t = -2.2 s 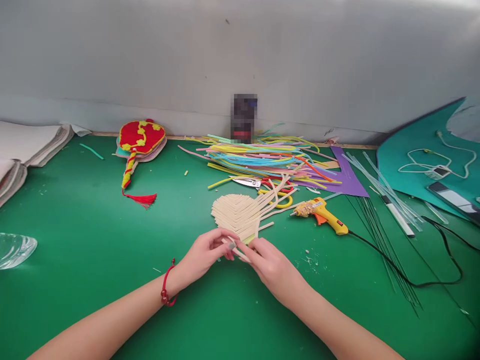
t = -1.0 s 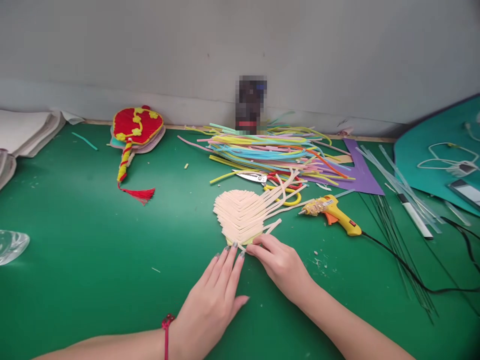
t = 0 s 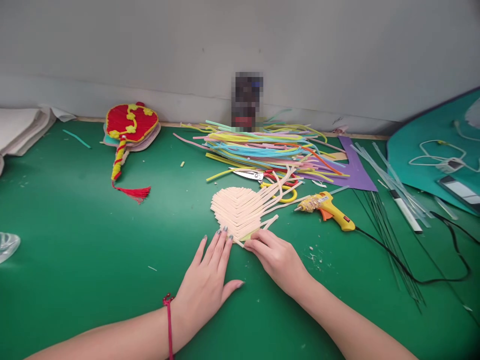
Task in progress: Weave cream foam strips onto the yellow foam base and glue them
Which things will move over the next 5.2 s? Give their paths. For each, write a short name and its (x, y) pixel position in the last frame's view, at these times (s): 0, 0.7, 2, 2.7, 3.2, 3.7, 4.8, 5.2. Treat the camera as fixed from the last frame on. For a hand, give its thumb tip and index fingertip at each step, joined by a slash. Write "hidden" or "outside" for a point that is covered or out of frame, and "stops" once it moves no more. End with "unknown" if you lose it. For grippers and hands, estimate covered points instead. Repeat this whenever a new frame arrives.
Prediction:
yellow hot glue gun: (325, 206) (325, 206) (325, 206) (325, 206) (325, 206) (325, 206) (340, 193) (343, 191)
cream foam strip: (242, 244) (247, 239) (250, 233) (255, 231) (256, 229) (260, 226) (260, 222) (256, 215)
left hand: (241, 277)/(232, 239) (241, 278)/(234, 240) (241, 274)/(234, 240) (242, 274)/(237, 241) (241, 274)/(237, 241) (242, 273)/(236, 236) (233, 192)/(226, 190) (225, 184)/(223, 179)
right hand: (250, 245)/(245, 248) (246, 241)/(241, 243) (243, 236)/(241, 241) (262, 228)/(258, 233) (261, 226)/(260, 231) (345, 206)/(345, 207) (342, 200)/(339, 198) (337, 201)/(339, 200)

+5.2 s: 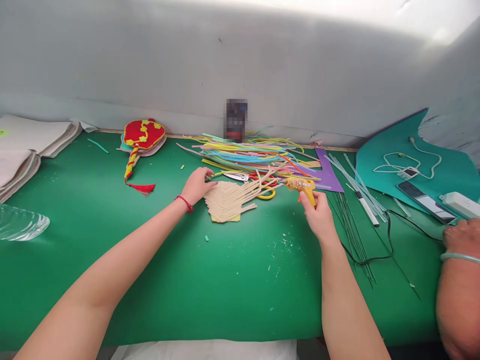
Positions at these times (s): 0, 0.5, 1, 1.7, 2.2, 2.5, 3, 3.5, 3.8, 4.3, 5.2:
yellow hot glue gun: (305, 187) (263, 210) (263, 206) (253, 208) (253, 209) (254, 208) (262, 206) (268, 206) (270, 206) (281, 202) (240, 203)
left hand: (217, 183)/(215, 179) (222, 220)/(220, 221) (216, 208)/(216, 210) (217, 213)/(216, 214) (217, 213)/(216, 215) (217, 213)/(217, 215) (217, 213)/(216, 215) (217, 212)/(217, 215) (217, 212)/(217, 215) (214, 208)/(215, 209) (213, 204)/(212, 206)
right hand: (300, 195)/(307, 196) (255, 224)/(271, 217) (259, 222)/(270, 214) (257, 221)/(262, 215) (258, 223)/(261, 216) (261, 222)/(263, 215) (267, 221)/(270, 214) (273, 220)/(276, 213) (275, 220)/(278, 213) (279, 217)/(288, 211) (251, 217)/(250, 208)

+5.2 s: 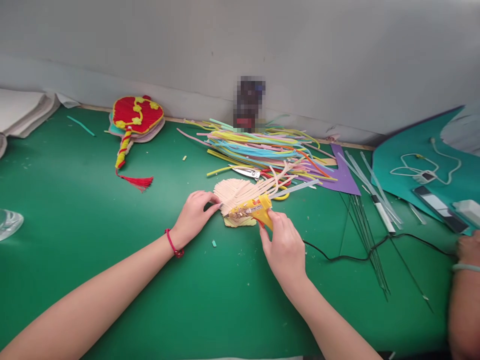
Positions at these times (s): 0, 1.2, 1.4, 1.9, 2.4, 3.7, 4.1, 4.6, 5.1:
yellow hot glue gun: (257, 208) (268, 217) (271, 218) (312, 215) (326, 208) stops
left hand: (221, 204)/(219, 206) (221, 205)/(220, 207) (221, 204)/(220, 206) (220, 204)/(219, 206) (222, 207)/(222, 209) (243, 255)/(238, 225) (242, 255)/(235, 223) (242, 257)/(239, 228) (236, 223)/(234, 223)
right hand: (266, 223)/(266, 213) (278, 236)/(276, 224) (280, 237)/(279, 226) (303, 229)/(318, 224) (319, 207)/(329, 205) (261, 205)/(260, 213) stops

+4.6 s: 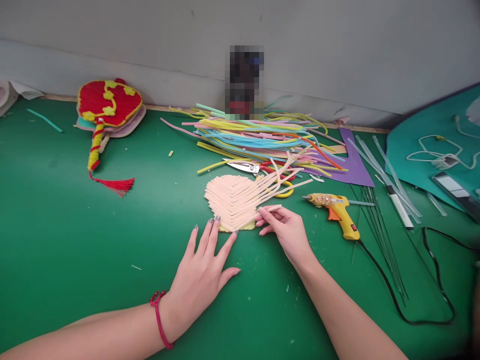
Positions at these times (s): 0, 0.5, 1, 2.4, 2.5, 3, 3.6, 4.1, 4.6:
left hand: (241, 267)/(236, 233) (232, 230)/(230, 229) (231, 227)/(229, 229) (231, 227)/(230, 229) (231, 227)/(229, 230) (231, 238)/(231, 221) (235, 264)/(232, 228) (233, 261)/(232, 229) (222, 241)/(221, 246)
right hand: (259, 209)/(259, 213) (258, 210)/(258, 214) (258, 210)/(258, 214) (257, 219)/(252, 223) (257, 220)/(252, 224) (258, 221)/(253, 222) (234, 254)/(234, 222) (238, 250)/(235, 222) (233, 269)/(216, 259)

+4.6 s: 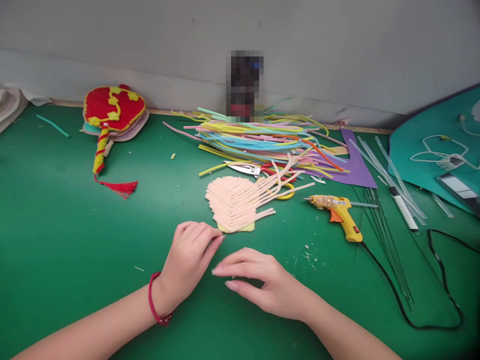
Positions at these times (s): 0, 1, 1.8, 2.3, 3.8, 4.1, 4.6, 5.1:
scissors with red and yellow handles: (263, 173) (263, 173) (263, 173) (263, 173) (262, 172) (268, 166) (299, 103) (303, 187)
left hand: (223, 243)/(222, 249) (236, 265)/(233, 231) (236, 264)/(232, 232) (235, 263)/(232, 232) (230, 249)/(228, 220) (230, 250)/(228, 221) (206, 235)/(212, 207) (207, 233)/(212, 207)
right hand: (234, 272)/(217, 261) (244, 257)/(239, 228) (240, 252)/(240, 222) (239, 250)/(243, 220) (271, 176)/(270, 172) (282, 165)/(279, 160) (296, 113)/(301, 114) (296, 193)/(299, 198)

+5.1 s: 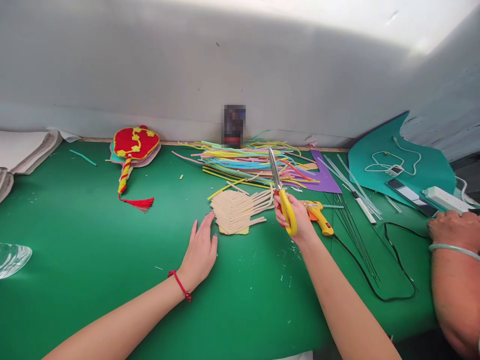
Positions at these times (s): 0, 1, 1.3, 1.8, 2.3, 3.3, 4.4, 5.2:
cream woven strips on yellow foam base: (232, 212) (237, 215) (236, 215) (208, 187) (211, 190) (218, 200) (216, 207) (222, 209)
scissors with red and yellow handles: (280, 192) (275, 201) (289, 202) (274, 211) (277, 212) (273, 215) (285, 222) (297, 231)
left hand: (214, 234)/(217, 213) (240, 207)/(236, 207) (239, 205)/(235, 203) (203, 178)/(205, 173) (206, 181)/(209, 177) (216, 189)/(219, 186) (216, 199)/(204, 185) (214, 203)/(210, 187)
right hand: (277, 197)/(280, 201) (271, 207)/(269, 208) (292, 198)/(278, 210) (274, 214)/(274, 220) (274, 218)/(276, 225) (263, 220)/(278, 227) (285, 232)/(297, 234) (256, 210)/(258, 212)

